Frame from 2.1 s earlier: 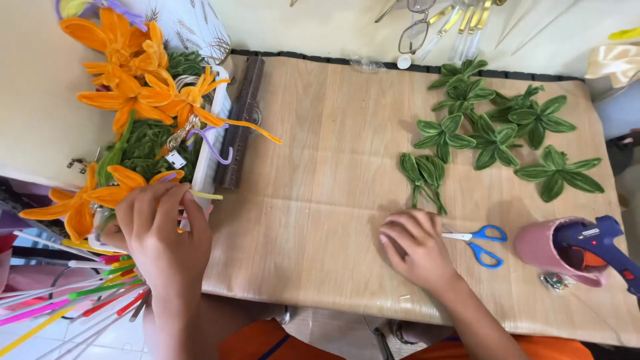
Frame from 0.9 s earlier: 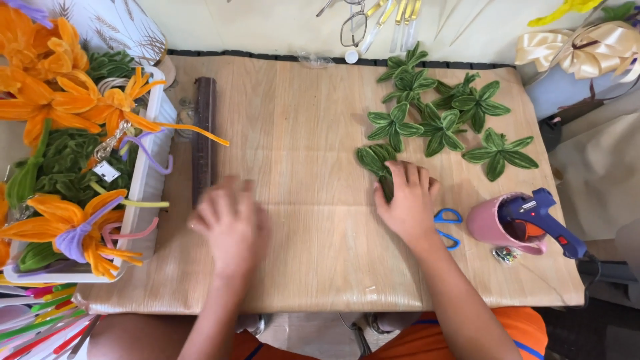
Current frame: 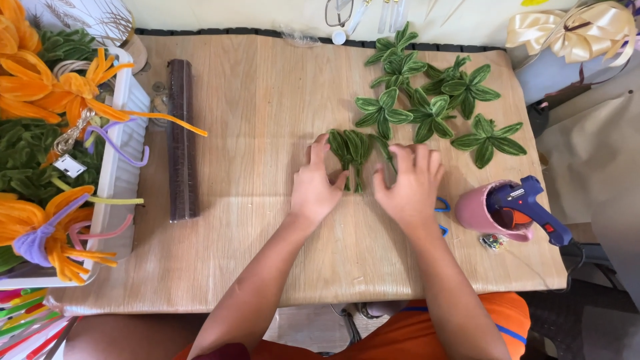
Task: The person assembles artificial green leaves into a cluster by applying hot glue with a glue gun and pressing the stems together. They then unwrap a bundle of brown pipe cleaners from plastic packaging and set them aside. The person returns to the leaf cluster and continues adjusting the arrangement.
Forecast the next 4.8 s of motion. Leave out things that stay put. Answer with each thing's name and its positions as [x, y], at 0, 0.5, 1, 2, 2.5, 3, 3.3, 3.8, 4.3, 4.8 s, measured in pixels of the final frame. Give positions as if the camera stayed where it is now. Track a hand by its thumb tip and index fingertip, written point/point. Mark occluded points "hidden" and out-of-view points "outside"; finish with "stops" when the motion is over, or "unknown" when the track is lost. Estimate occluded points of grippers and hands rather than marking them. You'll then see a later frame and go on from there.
green two-leaf sprig: [341, 148] [343, 149] [352, 151] [338, 151] [340, 151] [339, 152] [338, 152] [339, 154] [340, 153] [326, 142]
green two-leaf sprig: [368, 146] [369, 145] [373, 149] [377, 144] [368, 147] [372, 148] [371, 150] [372, 153] [371, 153] [381, 182]
left hand: [345, 175]/[325, 138] [348, 164]/[331, 159] [354, 167]/[346, 165] [352, 165]/[348, 163] [355, 168]/[350, 161] [355, 168]/[350, 161] [356, 165]/[350, 158] [357, 166]/[351, 160] [356, 164]/[351, 160] [336, 158]/[333, 149]
right hand: [383, 170]/[393, 153] [374, 167]/[378, 167] [374, 169]/[381, 168] [365, 164]/[370, 156] [364, 165]/[364, 159] [363, 164]/[362, 165] [362, 165]/[362, 168] [361, 169]/[361, 172] [359, 166]/[358, 168] [407, 183]/[408, 167]

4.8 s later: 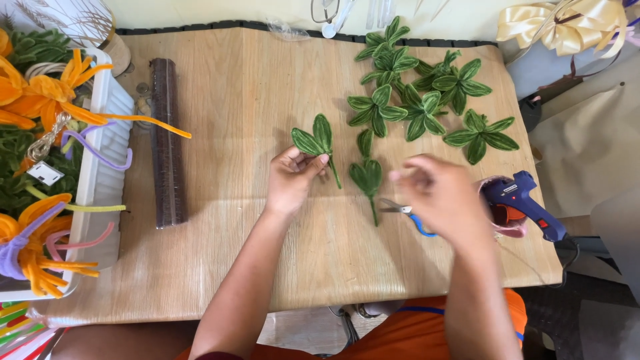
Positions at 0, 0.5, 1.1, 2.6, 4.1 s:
green two-leaf sprig: [316, 142] [316, 144] [317, 146] [342, 163] [335, 159]
blue hot glue gun: [516, 195] [518, 198] [571, 181] [431, 170] [424, 171]
left hand: [327, 158]/[323, 148] [328, 160]/[325, 154] [329, 164]/[325, 151] [354, 183]/[351, 167] [349, 178]/[345, 161]
right hand: [399, 182]/[399, 166] [509, 225]/[531, 224] [539, 193]/[554, 215] [424, 181]/[427, 194] [420, 182]/[416, 190]

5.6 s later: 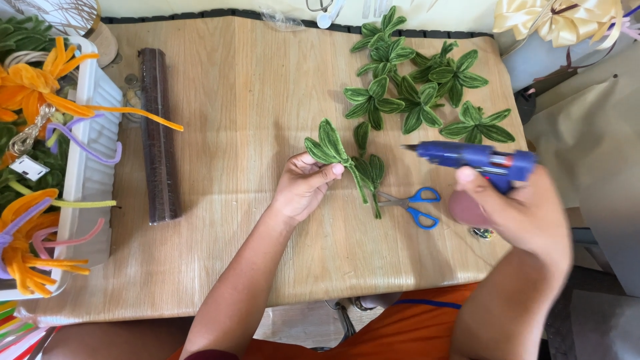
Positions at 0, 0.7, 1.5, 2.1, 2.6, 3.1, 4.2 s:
green two-leaf sprig: [371, 174] [371, 174] [369, 163] [384, 136] [373, 142] [369, 142] [363, 136]
blue hot glue gun: [480, 161] [512, 192] [525, 196] stops
left hand: [339, 171]/[337, 158] [332, 161]/[331, 155] [343, 156]/[337, 156] [339, 156]/[335, 155] [342, 158]/[339, 159] [345, 159]/[344, 158] [349, 156]/[347, 152]
right hand: [464, 174]/[462, 182] [510, 202]/[518, 211] [380, 175]/[381, 173] [381, 156]/[386, 154] [365, 163]/[371, 161] [361, 162]/[366, 164] [363, 156]/[362, 155]

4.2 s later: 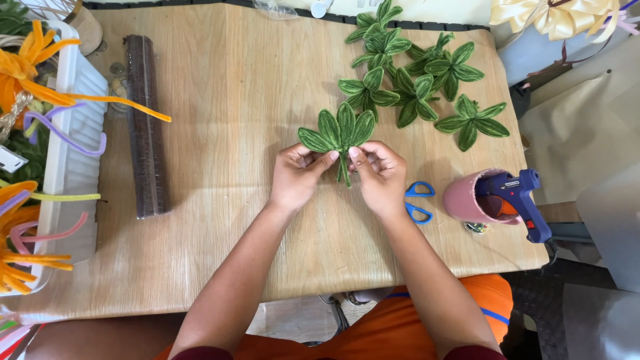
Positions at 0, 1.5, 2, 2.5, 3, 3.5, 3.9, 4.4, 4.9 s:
right hand: [355, 151]/[354, 150] [349, 154]/[350, 146] [346, 153]/[346, 144] [345, 153]/[346, 146] [345, 153]/[346, 149] [345, 153]/[345, 147] [345, 152]/[345, 139] stops

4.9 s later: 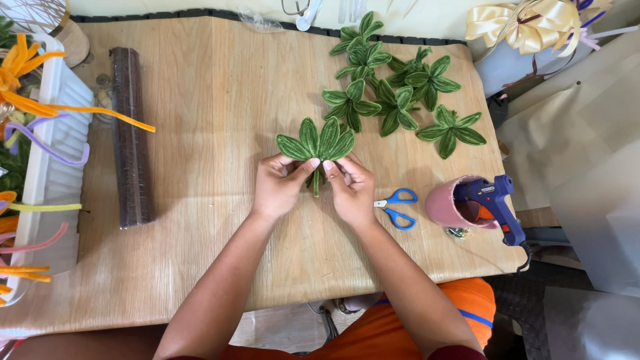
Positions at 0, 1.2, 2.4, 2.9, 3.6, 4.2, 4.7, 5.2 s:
right hand: [327, 163]/[326, 149] [327, 163]/[324, 150] [332, 163]/[331, 153] [331, 162]/[331, 155] [336, 162]/[334, 158] [329, 163]/[329, 156] [327, 164]/[328, 158] [329, 165]/[329, 164]

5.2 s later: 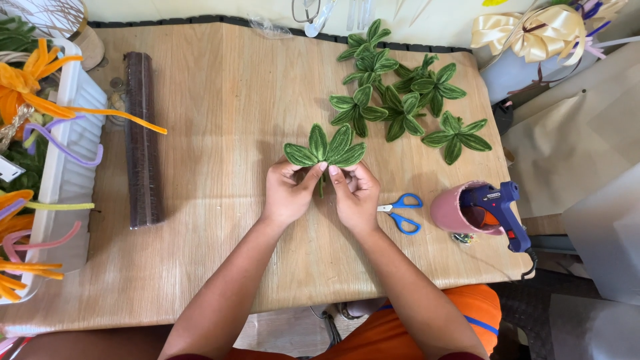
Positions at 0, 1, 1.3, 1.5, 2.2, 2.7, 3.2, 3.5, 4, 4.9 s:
green two-leaf sprig: [309, 150] [319, 156] [320, 156] [320, 156] [319, 155] [317, 153] [310, 150] stops
green two-leaf sprig: [344, 150] [354, 159] [354, 159] [354, 158] [354, 159] [352, 157] [346, 151] [347, 149] [343, 144] [343, 145]
left hand: [325, 163]/[326, 161] [333, 171]/[335, 166] [331, 173]/[334, 169] [334, 172]/[336, 170] [332, 170]/[334, 170] stops
right hand: [335, 169]/[336, 167] [349, 166]/[350, 174] [350, 165]/[349, 173] [358, 165]/[354, 171] [351, 164]/[349, 167] [351, 163]/[348, 169] [335, 168]/[338, 167] [334, 169]/[337, 165] stops

